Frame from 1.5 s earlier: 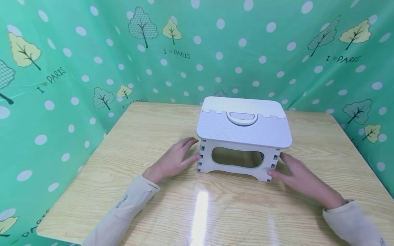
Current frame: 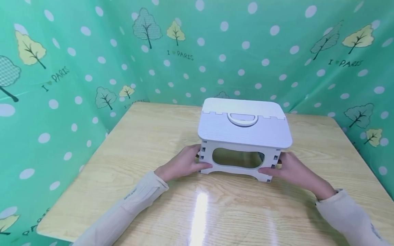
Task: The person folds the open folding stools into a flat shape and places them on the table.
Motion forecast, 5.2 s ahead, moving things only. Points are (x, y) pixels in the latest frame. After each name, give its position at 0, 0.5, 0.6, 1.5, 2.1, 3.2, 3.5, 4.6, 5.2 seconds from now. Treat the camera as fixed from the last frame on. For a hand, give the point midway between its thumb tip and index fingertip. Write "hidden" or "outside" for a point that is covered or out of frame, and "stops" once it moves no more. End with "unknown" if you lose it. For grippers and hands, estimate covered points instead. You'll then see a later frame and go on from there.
right hand: (260, 159) (262, 165) (263, 165) (263, 166) (263, 167) (263, 169) stops

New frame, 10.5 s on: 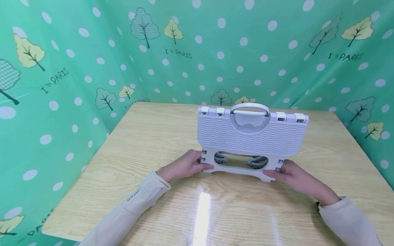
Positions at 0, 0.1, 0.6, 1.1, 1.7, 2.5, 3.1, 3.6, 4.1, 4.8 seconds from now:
left hand: (214, 165) (214, 164) (214, 164) (215, 164) (214, 166) (213, 165) (212, 152) stops
right hand: (264, 171) (264, 172) (264, 171) (263, 170) (263, 168) (263, 170) (269, 161) (268, 159) (266, 161) (266, 163)

